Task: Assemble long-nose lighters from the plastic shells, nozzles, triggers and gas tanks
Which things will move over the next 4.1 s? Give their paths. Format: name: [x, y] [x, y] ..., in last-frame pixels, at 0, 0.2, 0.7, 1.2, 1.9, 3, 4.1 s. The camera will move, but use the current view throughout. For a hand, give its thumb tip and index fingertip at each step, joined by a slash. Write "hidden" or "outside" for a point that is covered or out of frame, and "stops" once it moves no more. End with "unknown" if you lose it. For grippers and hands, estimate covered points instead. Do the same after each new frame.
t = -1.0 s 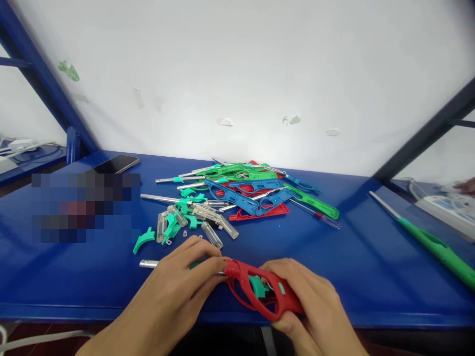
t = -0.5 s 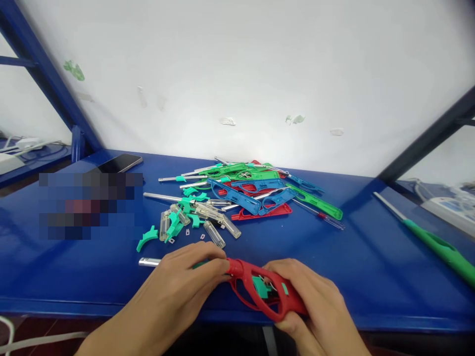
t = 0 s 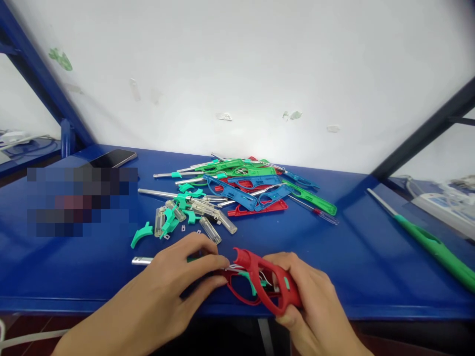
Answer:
red lighter shell cover: [272, 279] [271, 285] [280, 324] [278, 324] [278, 324] [278, 326] [273, 323]
left hand: [217, 268]/[233, 270] [209, 269]/[234, 273] [208, 272]/[238, 269] [209, 275]/[234, 281] [203, 279]/[226, 286] [186, 286]/[233, 279] [184, 289]/[244, 278]
right hand: [278, 316]/[266, 282] [255, 306]/[265, 281] [266, 293]/[268, 306] [260, 294]/[274, 309] [259, 297]/[274, 311] [263, 298]/[275, 313] [257, 297]/[273, 310]

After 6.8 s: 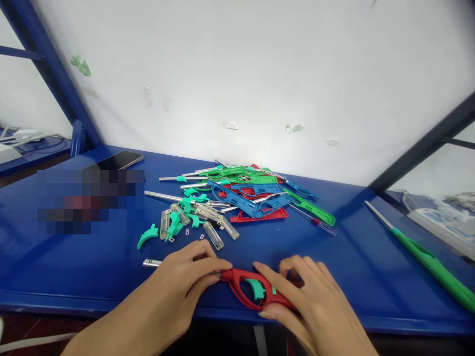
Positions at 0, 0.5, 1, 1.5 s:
left hand: [213, 266]/[233, 268] [212, 263]/[230, 282] [220, 280]/[232, 277] [215, 270]/[231, 281]

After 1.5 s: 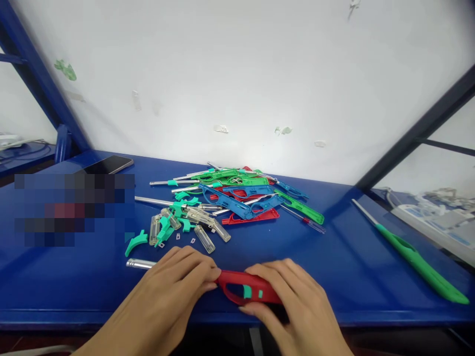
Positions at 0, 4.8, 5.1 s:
red lighter body with metal nozzle and green trigger: [227, 282] [220, 257] [234, 260]
red lighter shell cover: [255, 288] hidden [264, 268]
left hand: [205, 274]/[222, 284] [151, 211]/[174, 221] [157, 241]/[155, 253]

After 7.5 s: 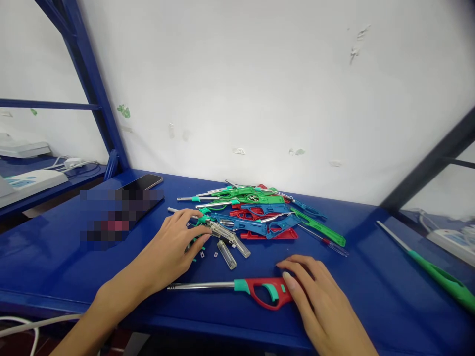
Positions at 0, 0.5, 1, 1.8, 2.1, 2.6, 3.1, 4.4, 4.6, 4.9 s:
small screwdriver with purple handle: [327, 242] [327, 242] [329, 240] [339, 251] [339, 251] [339, 251] [339, 252] [336, 258] stops
tiny metal screw: hidden hidden hidden hidden hidden hidden [273, 273] [258, 263] stops
left hand: [206, 235]/[213, 235] [208, 232]/[208, 229] [208, 219]/[206, 228] [222, 251]/[211, 259] [220, 258]/[210, 265] [238, 273]/[233, 291] [273, 268]/[276, 277] [244, 286]/[248, 281] [233, 278]/[245, 291] [223, 284]/[240, 303]
right hand: [291, 278]/[278, 269] [291, 277]/[277, 271] [328, 246]/[321, 239] [304, 284]/[292, 277] [309, 287]/[301, 289] [313, 290]/[305, 286] [354, 255]/[349, 256] [292, 305]/[287, 286] [293, 306]/[282, 285] [296, 304]/[280, 286]

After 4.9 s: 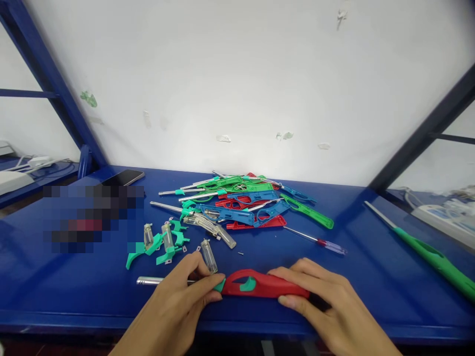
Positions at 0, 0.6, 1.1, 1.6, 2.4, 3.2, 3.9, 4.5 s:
red lighter shell cover: [264, 285] [262, 287] [259, 292] [259, 292] [264, 296] [263, 289] [257, 293] [259, 283]
left hand: [203, 278]/[222, 295] [213, 285]/[233, 277] [206, 290]/[224, 286] [201, 286]/[225, 278] [212, 282]/[225, 279] [212, 285]/[221, 271] [206, 279]/[219, 276] [205, 280]/[216, 287]
right hand: [279, 290]/[264, 274] [285, 294]/[267, 278] [283, 302]/[262, 282] [282, 300]/[263, 281] [275, 307]/[266, 284] [272, 302]/[258, 277] [242, 312]/[237, 278] [253, 301]/[242, 280]

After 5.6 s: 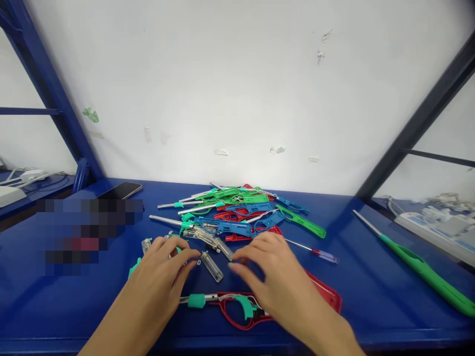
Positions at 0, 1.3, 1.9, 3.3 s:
clear gas tank: [212, 266] [206, 257] [203, 260] [200, 273]
small metal clip: [198, 262] hidden [171, 252] [182, 277]
right hand: [233, 261]/[230, 263] [212, 267]/[201, 260] [208, 266]/[197, 263] [209, 267]/[209, 279]

